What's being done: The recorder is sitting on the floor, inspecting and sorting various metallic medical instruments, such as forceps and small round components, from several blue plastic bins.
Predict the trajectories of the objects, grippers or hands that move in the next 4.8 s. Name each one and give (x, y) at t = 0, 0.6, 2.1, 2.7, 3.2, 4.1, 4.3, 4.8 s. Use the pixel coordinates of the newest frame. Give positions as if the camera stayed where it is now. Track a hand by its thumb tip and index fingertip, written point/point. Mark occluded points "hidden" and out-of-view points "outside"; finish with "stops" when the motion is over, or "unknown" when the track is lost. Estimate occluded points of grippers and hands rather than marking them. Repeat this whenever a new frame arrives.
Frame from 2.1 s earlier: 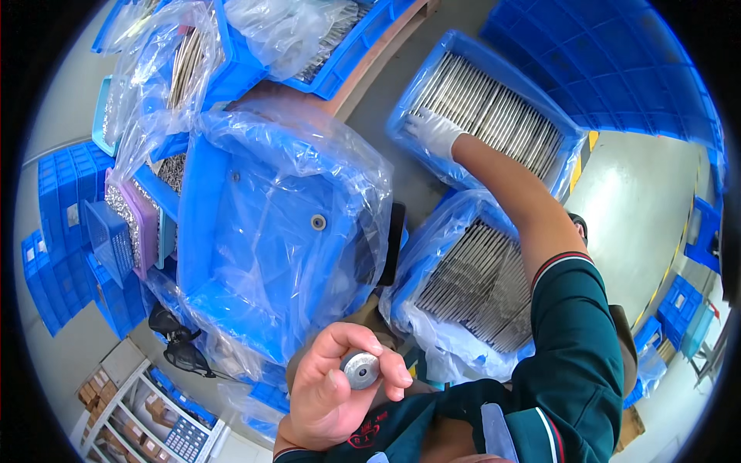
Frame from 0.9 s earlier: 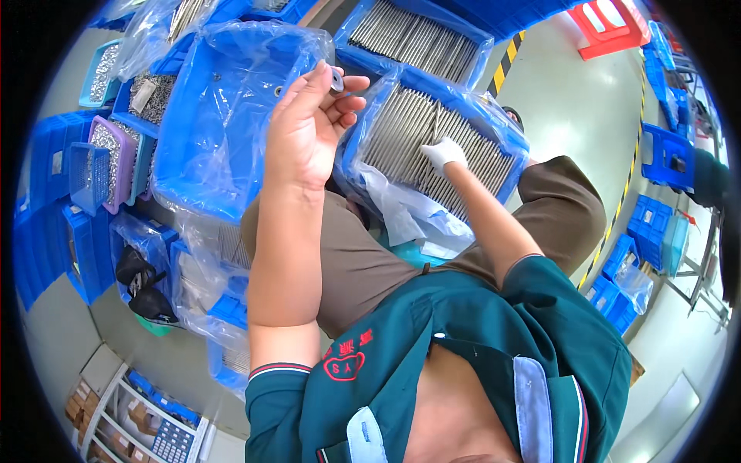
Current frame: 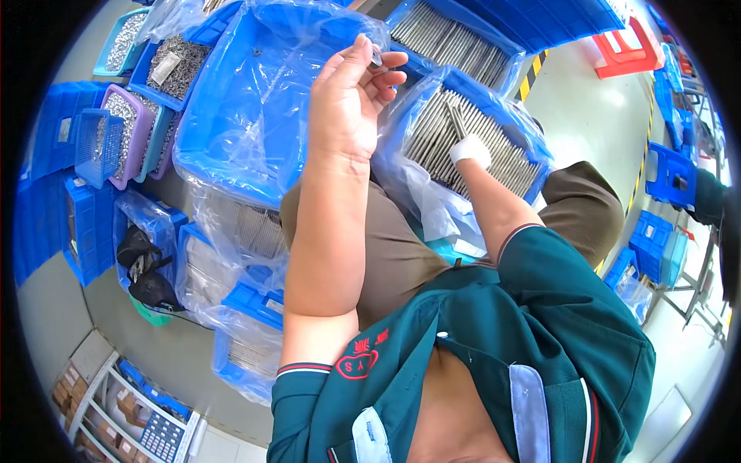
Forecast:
round metal ring gauge: (375, 56) (396, 82) hidden hidden hidden hidden hidden hidden
bunch of steel rods: (456, 123) (493, 159) (508, 238) (509, 226) (563, 211) (598, 198) (576, 179) (541, 150)
left hand: (364, 41)/(380, 51) (392, 73)/(398, 76) (465, 137)/(466, 149) (525, 147)/(521, 162) (576, 226)/(594, 227) (511, 141)/(554, 166) (514, 157)/(558, 178) (452, 173)/(446, 163)
right hand: (463, 144)/(467, 146) (491, 159)/(486, 171) (512, 242)/(494, 260) (514, 247)/(495, 265) (571, 172)/(546, 188) (597, 214)/(588, 210) (535, 221)/(535, 221) (525, 174)/(526, 184)

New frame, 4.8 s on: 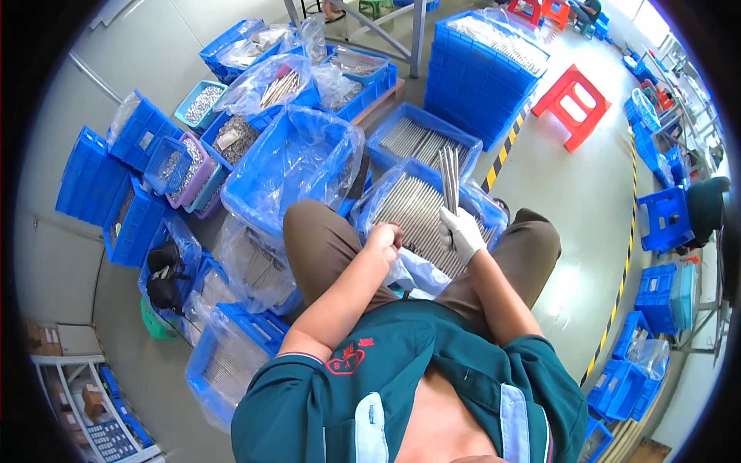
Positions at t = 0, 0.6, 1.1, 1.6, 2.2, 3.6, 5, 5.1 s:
bunch of steel rods: (450, 189) (432, 206) (428, 218) (428, 222) (421, 227) (431, 245) (423, 236) (421, 235)
single steel rod: hidden hidden hidden hidden hidden (409, 242) (398, 231) (397, 232)
left hand: (402, 230)/(398, 223) (369, 188)/(373, 191) (371, 185)/(377, 191) (382, 198)/(384, 195) (382, 205)/(382, 210) (358, 195)/(364, 199) (388, 234)/(389, 239) (395, 234)/(395, 243)
right hand: (441, 209)/(446, 219) (442, 229)/(448, 240) (440, 234)/(446, 235) (440, 239)/(445, 241) (434, 244)/(441, 244) (442, 273)/(447, 282) (428, 265)/(433, 274) (427, 266)/(431, 275)

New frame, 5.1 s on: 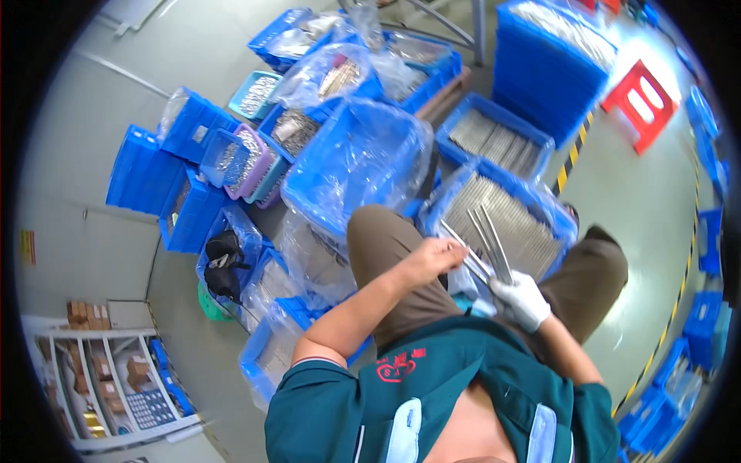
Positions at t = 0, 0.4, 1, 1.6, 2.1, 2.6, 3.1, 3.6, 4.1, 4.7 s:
round metal ring gauge: hidden hidden hidden hidden hidden (456, 239) (454, 249) (451, 257) (451, 255) (452, 244)
bunch of steel rods: (489, 249) (498, 240) (500, 242) (490, 220) (483, 254) (494, 266) (490, 271) (487, 278) (489, 275) (479, 287)
single steel rod: (464, 245) (337, 128) (345, 82) hidden hidden hidden hidden hidden hidden hidden
left hand: (462, 249)/(461, 257) (304, 144)/(314, 155) (331, 87)/(339, 91) (377, 130)/(379, 126) (452, 205)/(461, 206) (458, 244)/(464, 228) (452, 263)/(463, 241) (450, 270)/(458, 247) (453, 260)/(454, 249) (447, 243)/(455, 238)
right hand: (492, 284)/(495, 293) (500, 263)/(502, 272) (501, 261)/(505, 268) (498, 246)/(498, 254) (499, 276)/(497, 292) (509, 292)/(511, 294) (504, 296)/(504, 288) (496, 300)/(497, 307) (503, 301)/(505, 297) (497, 308)/(502, 319)

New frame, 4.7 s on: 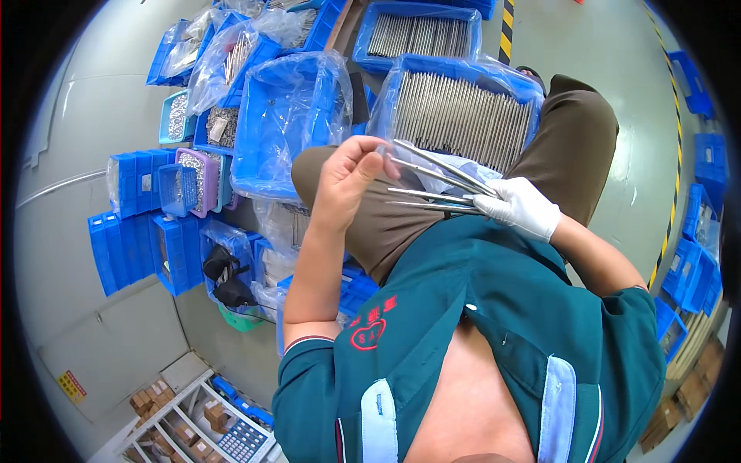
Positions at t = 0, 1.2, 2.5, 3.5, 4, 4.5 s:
round metal ring gauge: (384, 153) (392, 150) (389, 142) (410, 121) (376, 183) hidden
bunch of steel rods: (446, 185) (446, 194) (432, 185) (441, 174) (424, 204) (417, 222)
left hand: (375, 155)/(387, 146) (386, 153)/(396, 145) (358, 135)/(383, 138) (344, 148)/(353, 139) (369, 177)/(383, 175) (380, 191)/(384, 210)
right hand: (475, 200)/(489, 210) (469, 210)/(487, 219) (453, 201)/(469, 217) (460, 188)/(473, 211) (447, 207)/(460, 209) (434, 212)/(450, 209)

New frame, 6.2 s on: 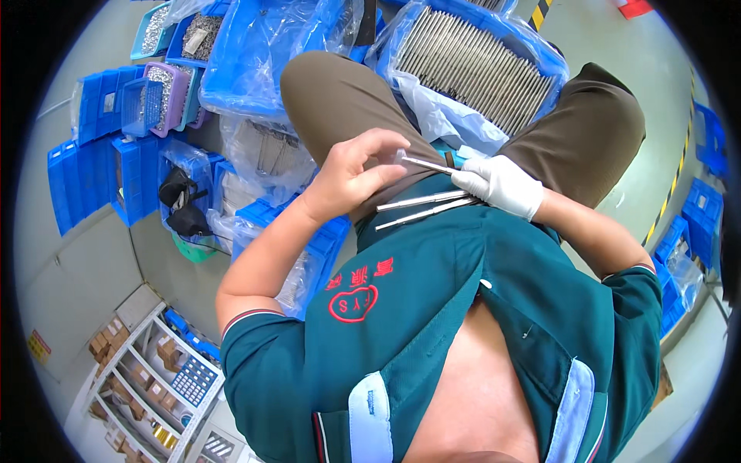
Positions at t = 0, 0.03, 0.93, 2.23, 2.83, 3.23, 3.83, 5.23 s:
round metal ring gauge: (399, 156) (399, 159) (420, 113) (510, 28) (527, 91) (523, 107) hidden hidden
bunch of steel rods: (438, 194) (438, 197) (437, 152) (438, 76) (447, 120) (434, 133) (411, 153) (429, 89)
left hand: (401, 169)/(404, 147) (400, 171)/(404, 148) (366, 100)/(385, 108) (454, 85)/(450, 110) (445, 131)/(431, 135) (433, 143)/(422, 154) (423, 173)/(399, 190) (433, 124)/(429, 111)
right hand: (453, 179)/(465, 184) (454, 181)/(466, 186) (463, 148)/(470, 150) (506, 47)/(479, 41) (521, 100)/(511, 86) (522, 125)/(510, 105) (514, 164)/(510, 148) (400, 101)/(426, 97)

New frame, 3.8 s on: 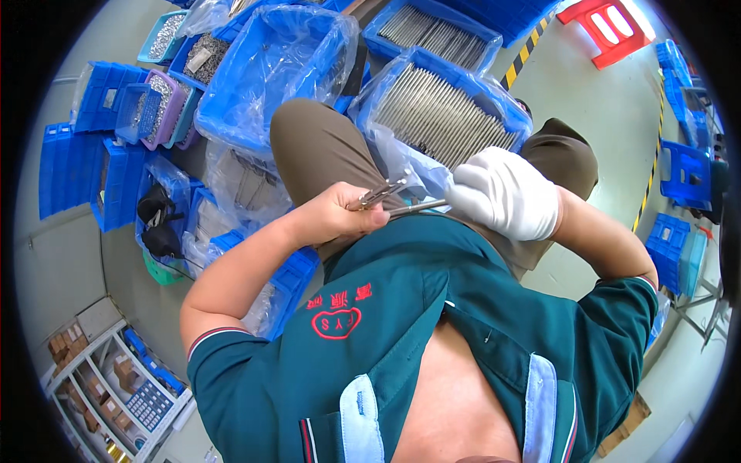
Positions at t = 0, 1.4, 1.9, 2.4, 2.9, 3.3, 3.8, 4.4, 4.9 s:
bunch of steel rods: (380, 197) (401, 141) (407, 179) (417, 161) (410, 163) (403, 167) (409, 157) (414, 161) (419, 156)
left hand: (388, 214)/(367, 228) (401, 174)/(399, 162) (388, 147)/(399, 170) (413, 173)/(405, 170) (409, 170)/(416, 184) (402, 171)/(404, 180) (406, 177)/(396, 188) (404, 182)/(396, 187) (412, 176)/(407, 177)
right hand: (468, 207)/(464, 194) (375, 151)/(397, 149) (416, 134)/(416, 152) (422, 132)/(426, 150) (420, 145)/(418, 154) (427, 139)/(427, 149) (466, 145)/(462, 112) (474, 140)/(457, 120) (472, 134)/(469, 111)

